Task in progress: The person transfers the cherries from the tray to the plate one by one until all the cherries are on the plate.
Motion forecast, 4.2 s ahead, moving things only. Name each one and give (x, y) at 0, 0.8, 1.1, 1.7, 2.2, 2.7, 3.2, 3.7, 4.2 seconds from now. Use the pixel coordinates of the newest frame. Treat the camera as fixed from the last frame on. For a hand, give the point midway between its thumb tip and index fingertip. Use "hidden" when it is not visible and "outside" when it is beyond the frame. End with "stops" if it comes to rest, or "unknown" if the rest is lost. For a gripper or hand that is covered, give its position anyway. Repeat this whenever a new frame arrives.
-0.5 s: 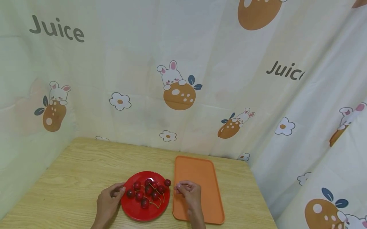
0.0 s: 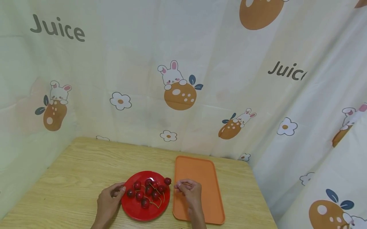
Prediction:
dark red cherry with stem: (167, 181) (162, 179) (157, 180) (151, 181) (148, 181) (145, 180) stops
right hand: (184, 180) (178, 177) (174, 178) (166, 177) (163, 178) (158, 177) (155, 178) (153, 179) (156, 178)

